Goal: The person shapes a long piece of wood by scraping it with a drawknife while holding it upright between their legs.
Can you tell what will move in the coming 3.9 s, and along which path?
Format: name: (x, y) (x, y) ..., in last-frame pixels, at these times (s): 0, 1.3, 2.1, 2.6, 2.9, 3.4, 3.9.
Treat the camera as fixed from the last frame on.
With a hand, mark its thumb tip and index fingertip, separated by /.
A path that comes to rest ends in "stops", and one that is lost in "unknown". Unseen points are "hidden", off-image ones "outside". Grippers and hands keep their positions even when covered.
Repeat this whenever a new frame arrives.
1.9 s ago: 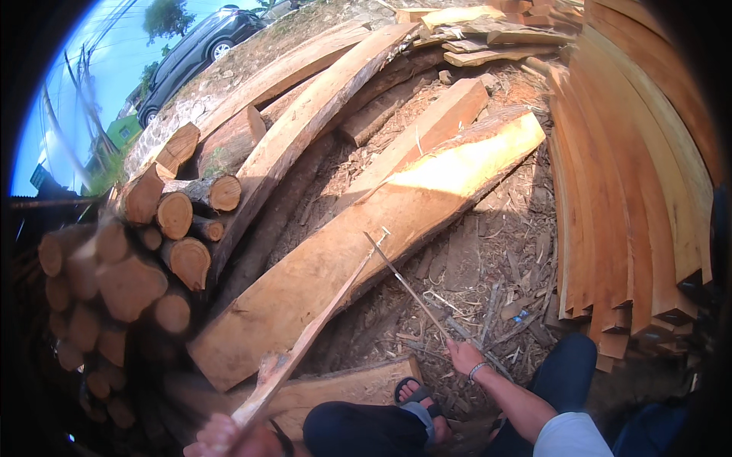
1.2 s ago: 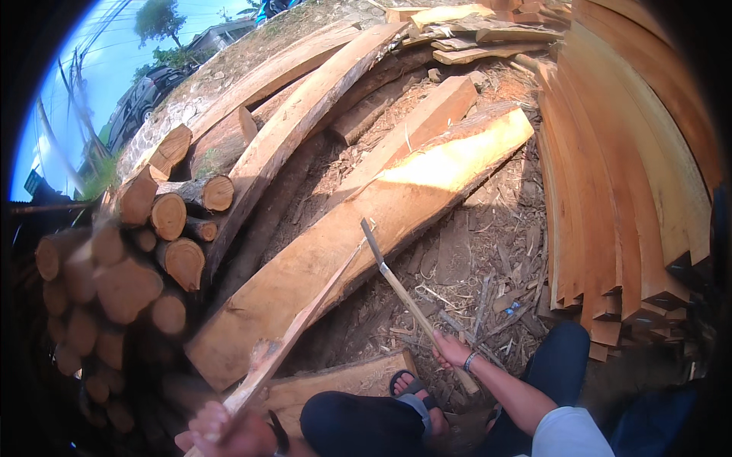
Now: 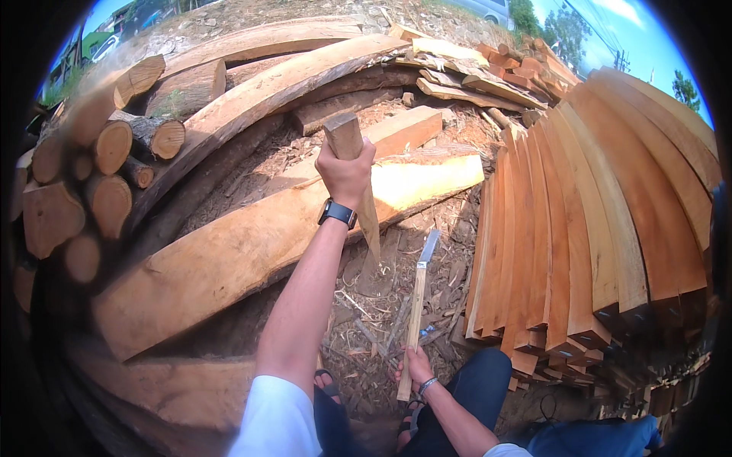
tapered wooden stake: (361, 197) (372, 208) (353, 199) (363, 200) stops
long wooden-handled knife: (416, 308) (391, 327) (398, 312) (391, 317) (387, 324) (403, 311) (399, 313)
left hand: (367, 138)/(354, 141) (387, 139)/(376, 144) (357, 132)/(346, 136) (367, 133)/(356, 137) (373, 133)/(362, 134) (371, 134)/(360, 138) (367, 133)/(356, 137)
right hand: (407, 347)/(402, 350) (396, 370)/(401, 374) (394, 358)/(393, 362) (394, 364)/(401, 366) (390, 368)/(394, 371) (397, 360)/(402, 363) (394, 365)/(400, 367)

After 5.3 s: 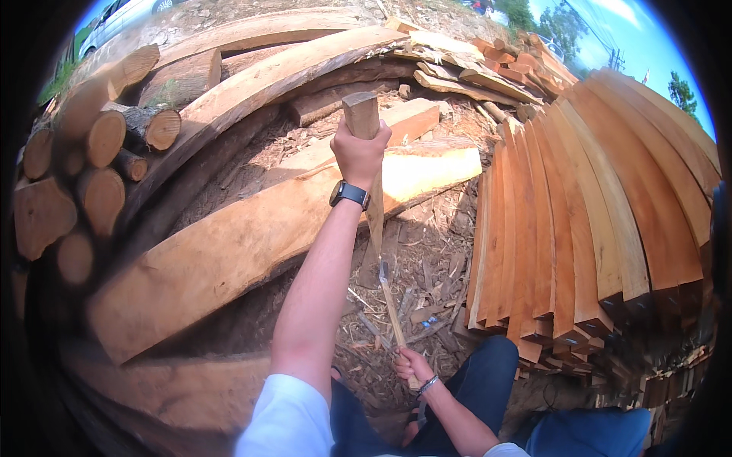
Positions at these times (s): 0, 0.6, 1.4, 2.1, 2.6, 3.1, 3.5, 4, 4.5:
long wooden-handled knife: (393, 316) (401, 306) (392, 329) (401, 300) (395, 320) (389, 313) (394, 312) (392, 314) (401, 295)
left hand: (385, 125)/(371, 122) (380, 123)/(367, 124) (380, 123)/(368, 123) (379, 121)/(363, 119) (396, 116)/(374, 114) (385, 119)/(364, 119) (375, 118)/(360, 123) (368, 116)/(358, 124) (363, 117)/(351, 123)
right hand: (401, 348)/(397, 353) (399, 356)/(403, 360) (393, 371)/(400, 372) (397, 360)/(404, 360) (398, 368)/(405, 365) (393, 364)/(401, 361) (397, 347)/(397, 352) (396, 364)/(402, 363) (398, 355)/(403, 356)

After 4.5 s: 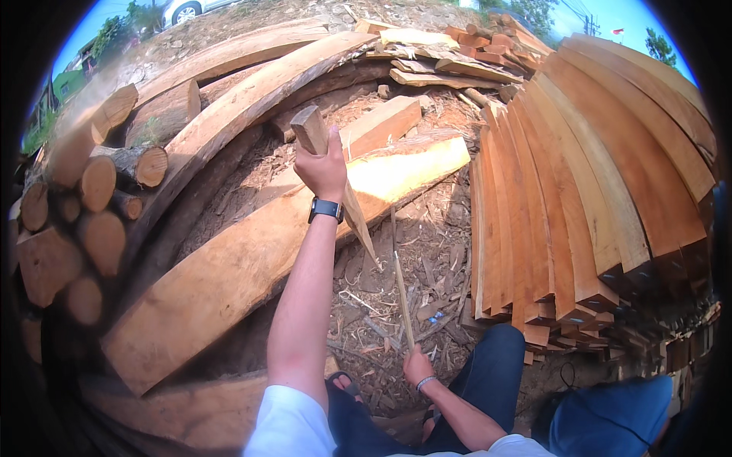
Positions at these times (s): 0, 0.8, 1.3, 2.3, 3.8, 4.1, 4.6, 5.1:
long wooden-handled knife: (404, 295) (406, 288) (398, 312) (411, 292) (397, 323) (399, 318) (402, 293) (397, 317)
left hand: (332, 127)/(322, 135) (333, 129)/(323, 137) (340, 127)/(326, 130) (348, 127)/(334, 131) (365, 132)/(358, 136) stops

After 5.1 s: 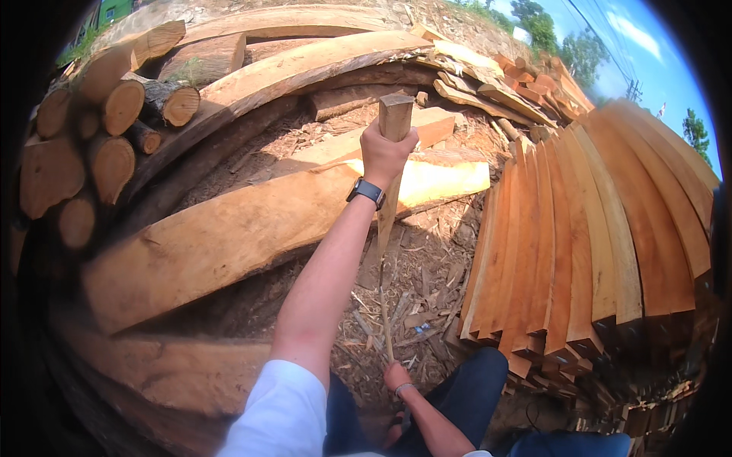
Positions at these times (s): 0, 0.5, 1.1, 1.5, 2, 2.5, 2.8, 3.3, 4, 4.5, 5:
long wooden-handled knife: (385, 319) (389, 316) (385, 319) (406, 312) (401, 289) (404, 286) (414, 289) (386, 317) (385, 319) (388, 318) (398, 319)
left hand: (414, 131)/(405, 132) (412, 130)/(401, 130) (413, 128)/(402, 131) (411, 127)/(399, 124) (404, 126)/(392, 124) (406, 125)/(394, 125) (405, 125)/(394, 127) (412, 126)/(398, 122) stops
right hand: (389, 363)/(395, 366) (394, 348)/(389, 353) (386, 364)/(388, 367) (399, 346)/(393, 352) (393, 354)/(400, 354) (393, 355)/(400, 355) (397, 354)/(404, 354) (385, 364)/(388, 370) (385, 363)/(389, 372) (388, 368)/(395, 371) (404, 346)/(397, 351)

